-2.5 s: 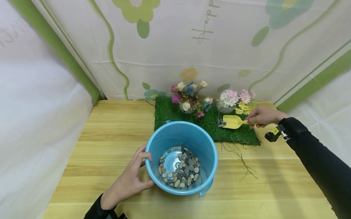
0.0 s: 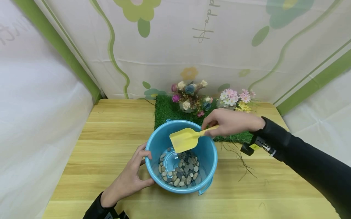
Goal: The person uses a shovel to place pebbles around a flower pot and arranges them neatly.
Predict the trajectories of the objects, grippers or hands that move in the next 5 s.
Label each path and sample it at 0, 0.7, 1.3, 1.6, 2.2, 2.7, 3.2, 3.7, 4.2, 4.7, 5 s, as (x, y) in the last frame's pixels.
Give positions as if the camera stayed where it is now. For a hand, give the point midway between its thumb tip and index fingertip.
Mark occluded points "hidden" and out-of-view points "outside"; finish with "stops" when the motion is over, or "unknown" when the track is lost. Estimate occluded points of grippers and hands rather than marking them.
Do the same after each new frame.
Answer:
yellow plastic shovel: (188, 139) (178, 148) (175, 157) (177, 162) stops
right hand: (203, 136) (190, 145) (182, 150) (184, 153) (187, 159) (188, 156) (188, 155) (188, 157) stops

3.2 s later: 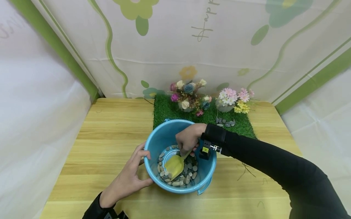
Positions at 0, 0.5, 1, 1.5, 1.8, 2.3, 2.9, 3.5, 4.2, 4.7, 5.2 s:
yellow plastic shovel: (175, 165) (175, 165) (173, 163) (174, 163) (173, 164) (171, 166) (172, 165) (175, 162) (180, 158) (189, 138) (204, 114)
scoop of white and brown pebbles: hidden hidden hidden (165, 174) (165, 174) (164, 177) (164, 177) (163, 175) (166, 169) (174, 146) (188, 117)
right hand: (187, 155) (187, 157) (185, 157) (186, 157) (186, 158) (181, 160) (183, 157) (188, 151) (196, 147) (209, 130) (222, 112)

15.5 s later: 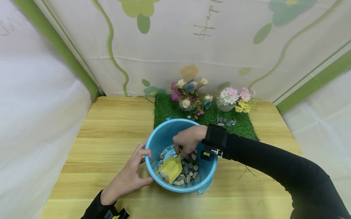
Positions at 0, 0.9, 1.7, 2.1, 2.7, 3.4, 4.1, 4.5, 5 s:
yellow plastic shovel: (172, 167) (174, 166) (176, 162) (174, 163) (171, 163) (172, 165) (173, 163) (175, 162) (179, 157)
right hand: (182, 161) (184, 158) (187, 157) (184, 156) (182, 157) (183, 159) (184, 155) (189, 152) (195, 146)

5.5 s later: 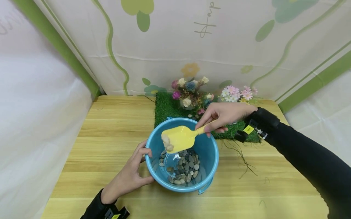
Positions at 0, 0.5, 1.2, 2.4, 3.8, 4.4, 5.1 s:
yellow plastic shovel: (183, 137) (197, 114) (200, 118) (199, 120) (216, 107) (185, 135) (179, 149)
scoop of beige pebbles: (167, 143) (182, 114) (188, 115) (187, 117) (187, 117) hidden hidden
right hand: (202, 131) (214, 114) (213, 120) (208, 120) (234, 110) (201, 131) (187, 146)

